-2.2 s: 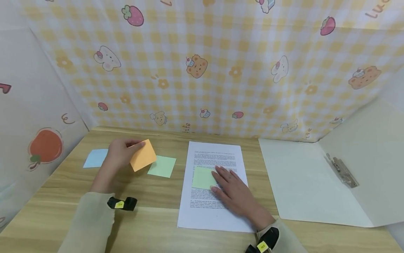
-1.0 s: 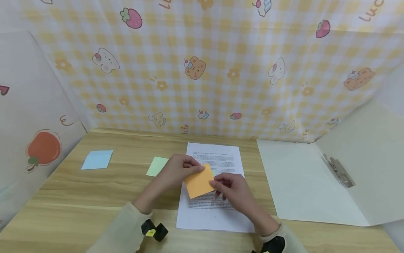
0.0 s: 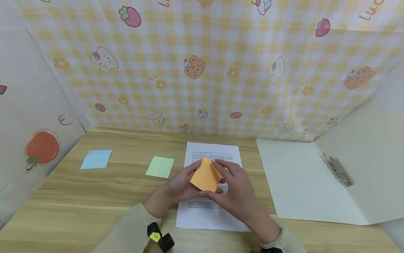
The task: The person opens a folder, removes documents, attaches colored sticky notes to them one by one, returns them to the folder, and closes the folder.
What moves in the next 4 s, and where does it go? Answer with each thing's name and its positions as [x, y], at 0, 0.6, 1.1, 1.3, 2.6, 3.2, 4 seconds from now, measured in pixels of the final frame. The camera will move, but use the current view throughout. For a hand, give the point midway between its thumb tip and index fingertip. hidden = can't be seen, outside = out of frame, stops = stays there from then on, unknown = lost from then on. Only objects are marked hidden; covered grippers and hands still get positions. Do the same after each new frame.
orange sticky note pad: [206, 176] [205, 177] [206, 184] [208, 180] [188, 160] [147, 153] [144, 161]
single orange sticky note: hidden hidden [214, 171] [216, 171] [237, 160] [234, 160] [233, 161]
left hand: [209, 164] [208, 163] [212, 175] [210, 179] [184, 162] [140, 148] [133, 165]
right hand: [205, 179] [207, 179] [216, 176] [218, 174] [240, 160] [237, 162] [235, 163]

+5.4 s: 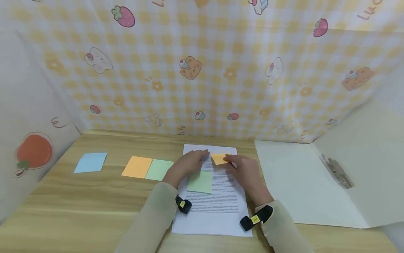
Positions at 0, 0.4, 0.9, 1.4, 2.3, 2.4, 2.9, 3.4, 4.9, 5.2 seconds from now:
right hand: [224, 161] [222, 164] [222, 164] [225, 161] [223, 161] [222, 162] [222, 164] [214, 165] [227, 163] [232, 162]

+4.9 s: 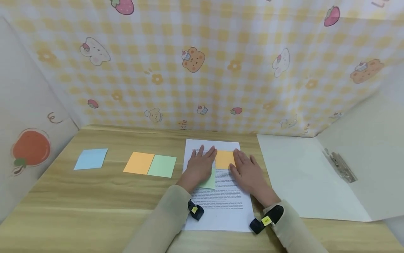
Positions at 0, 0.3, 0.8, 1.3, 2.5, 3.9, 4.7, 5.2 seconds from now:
stapled printed document: [216, 185] [216, 185] [216, 185] [217, 186] [208, 175] [190, 179] stops
left hand: [211, 158] [211, 157] [227, 178] [239, 198] [207, 173] [150, 189] [143, 193] [124, 172]
right hand: [230, 159] [235, 157] [244, 187] [248, 192] [235, 203] [240, 201] stops

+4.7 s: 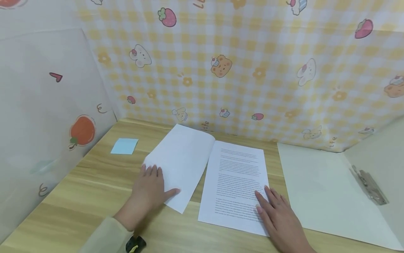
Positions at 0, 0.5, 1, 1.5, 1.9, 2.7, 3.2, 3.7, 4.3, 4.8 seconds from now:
blue sticky note pad: [124, 146] [124, 146] [127, 145] [127, 144] [124, 142] [127, 137] [151, 142] [205, 167] [225, 167] [228, 171]
left hand: [166, 181] [152, 160] [121, 150] [120, 147] [118, 142] [126, 139] [155, 131] [208, 152] [231, 152] [232, 149]
right hand: [254, 202] [253, 203] [252, 203] [252, 202] [252, 203] [253, 203] [255, 202] [243, 186] [224, 182] [222, 184]

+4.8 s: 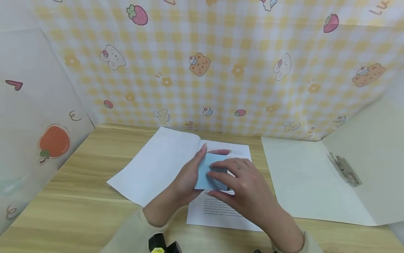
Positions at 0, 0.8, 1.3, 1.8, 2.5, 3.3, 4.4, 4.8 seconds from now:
blue sticky note pad: [211, 172] [212, 174] [214, 177] [217, 174] [219, 177] [216, 174] [126, 153] [110, 159]
single blue sticky note: hidden [213, 167] [219, 165] [224, 162] [232, 159] [250, 146] [244, 151] [243, 152]
left hand: [215, 149] [213, 149] [222, 162] [221, 168] [223, 172] [217, 171] [116, 146] [96, 153]
right hand: [206, 186] [217, 180] [227, 170] [229, 167] [239, 158] [255, 146] [249, 149] [247, 151]

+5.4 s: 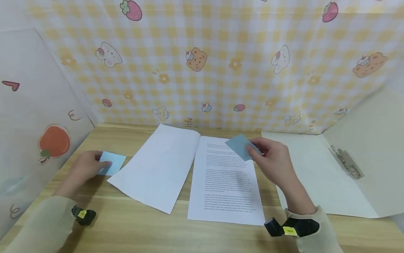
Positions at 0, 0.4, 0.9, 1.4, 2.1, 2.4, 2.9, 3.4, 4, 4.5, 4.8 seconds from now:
single blue sticky note: [242, 148] [242, 147] [238, 147] [230, 150] [219, 155] [220, 158] [224, 159] [220, 166] [217, 174] stops
left hand: [99, 160] [99, 159] [138, 146] [202, 150] [207, 147] [206, 146] [210, 149] [208, 157] [200, 163] [202, 166] [207, 172]
right hand: [246, 146] [245, 147] [242, 148] [234, 154] [220, 166] [225, 154] [229, 154] [226, 158] [223, 165] stops

